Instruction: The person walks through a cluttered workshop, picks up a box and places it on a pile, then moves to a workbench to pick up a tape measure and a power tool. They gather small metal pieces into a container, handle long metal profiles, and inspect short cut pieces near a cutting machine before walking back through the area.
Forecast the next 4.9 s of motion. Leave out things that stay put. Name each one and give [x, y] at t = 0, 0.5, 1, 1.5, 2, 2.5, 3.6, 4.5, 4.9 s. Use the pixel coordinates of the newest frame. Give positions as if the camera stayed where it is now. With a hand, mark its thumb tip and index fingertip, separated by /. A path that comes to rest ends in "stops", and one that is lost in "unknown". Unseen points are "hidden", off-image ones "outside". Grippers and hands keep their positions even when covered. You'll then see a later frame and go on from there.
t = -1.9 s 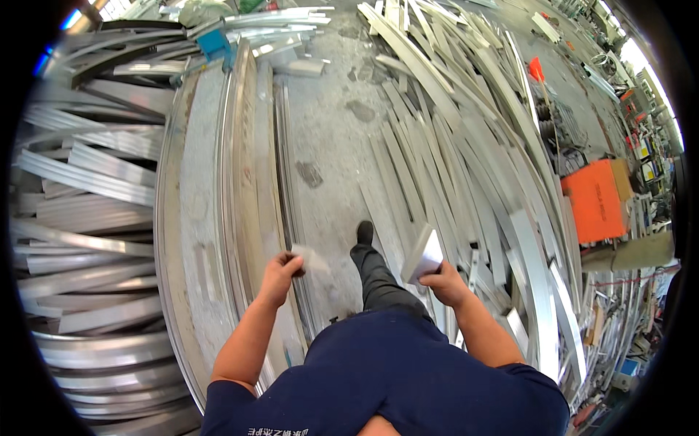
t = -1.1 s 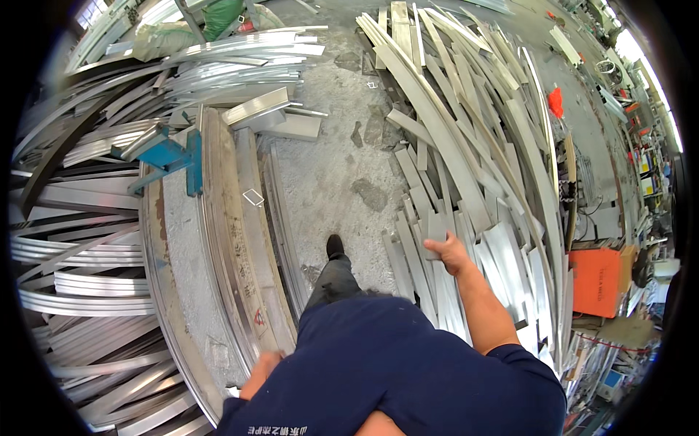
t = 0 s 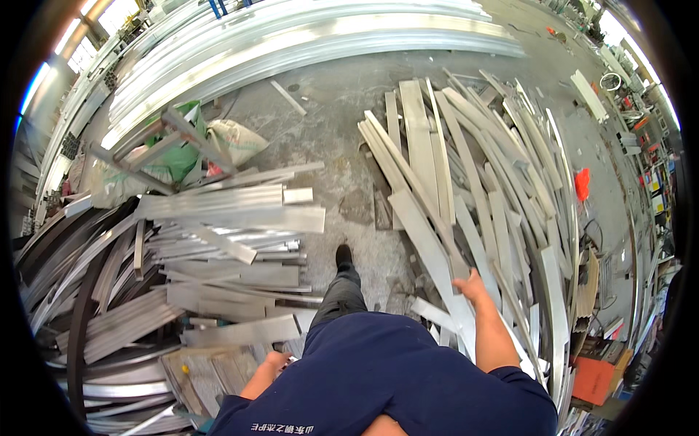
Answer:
short angle-cut metal tube piece: [461, 270] [448, 225] [411, 93] [409, 68] [418, 68] [473, 50] [539, 57] [556, 72] [575, 69]
small shiny metal offcut: [291, 361] [263, 188] [276, 100] [287, 50] [340, 19] [380, 10] hidden [528, 29] [538, 32]
left hand: [291, 353]/[288, 361] [263, 176]/[259, 185] [287, 117]/[280, 127] [287, 44]/[283, 47] [347, 15]/[341, 16] [388, 11]/[382, 11] [485, 14]/[482, 14] [529, 28]/[526, 27] [538, 33]/[535, 32]
right hand: [453, 283]/[467, 271] [445, 229]/[458, 230] [408, 95]/[420, 97] [404, 64]/[422, 73] [411, 62]/[419, 75] [466, 44]/[477, 56] [536, 52]/[541, 61] [553, 67]/[554, 73] [572, 65]/[575, 72]

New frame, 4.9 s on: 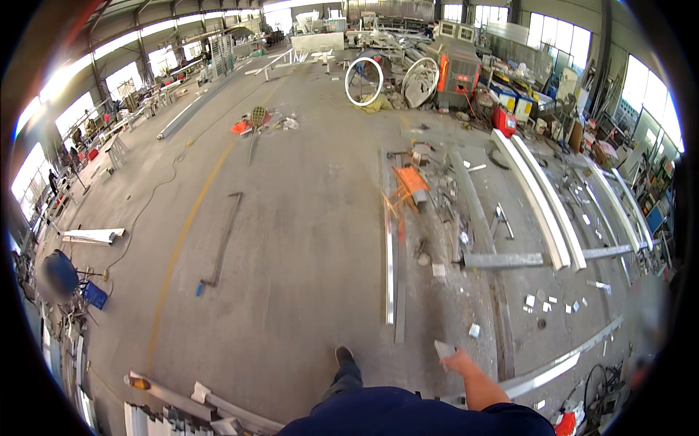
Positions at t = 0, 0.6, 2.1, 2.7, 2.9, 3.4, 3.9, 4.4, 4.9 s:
short angle-cut metal tube piece: [444, 350] [411, 274] [388, 108] [390, 107] [400, 104] [431, 83] [460, 79] [497, 126] [496, 135]
small shiny metal offcut: [278, 408] [270, 280] hidden [341, 97] [354, 94] [397, 93] [457, 93] hidden hidden
left hand: [288, 425]/[286, 432] [268, 268]/[264, 276] [318, 117]/[315, 121] [343, 93]/[341, 95] [355, 92]/[353, 93] [400, 91]/[398, 93] [455, 91]/[456, 95] [463, 96]/[462, 97] [476, 104]/[475, 103]
right hand: [438, 367]/[452, 355] [409, 290]/[418, 294] [387, 120]/[397, 123] [385, 115]/[388, 121] [394, 114]/[397, 120] [427, 93]/[430, 98] [453, 89]/[458, 94] [493, 134]/[491, 140] [489, 142]/[484, 144]

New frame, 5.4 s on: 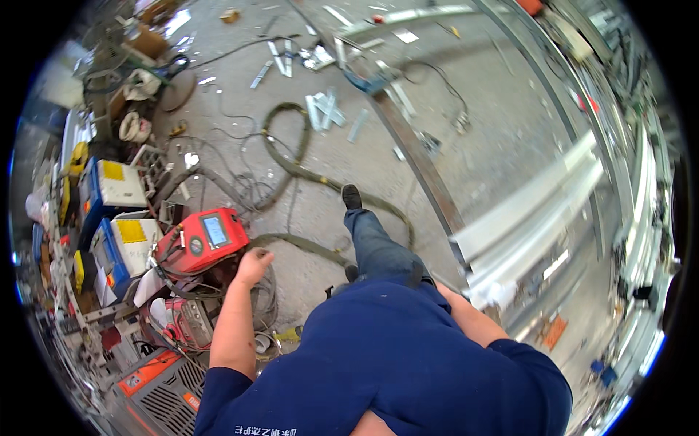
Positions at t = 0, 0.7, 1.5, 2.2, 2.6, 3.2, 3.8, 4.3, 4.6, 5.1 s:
clear drinking bottle: hidden hidden hidden [142, 26] outside [130, 39] [137, 45] [141, 42] [139, 39] [139, 34]
round silver bottle lid: hidden hidden hidden [141, 24] outside [126, 42] [130, 44] [135, 40] [133, 37] [126, 24]
left hand: [272, 256]/[269, 254] [264, 275]/[269, 283] [156, 170]/[160, 174] [158, 124]/[162, 131] [180, 105]/[185, 110] [138, 33]/[120, 47] [145, 42]/[138, 55] [149, 36]/[140, 53] [149, 33]/[139, 49] [145, 26]/[133, 37]
right hand: [432, 271]/[421, 294] [285, 68]/[286, 60] [173, 33]/[179, 23] [138, 33]/[141, 25] [137, 2]/outside [135, 35]/[124, 45] [133, 38]/[128, 50] [137, 36]/[132, 44] [136, 33]/[129, 41] [131, 18]/[126, 21]

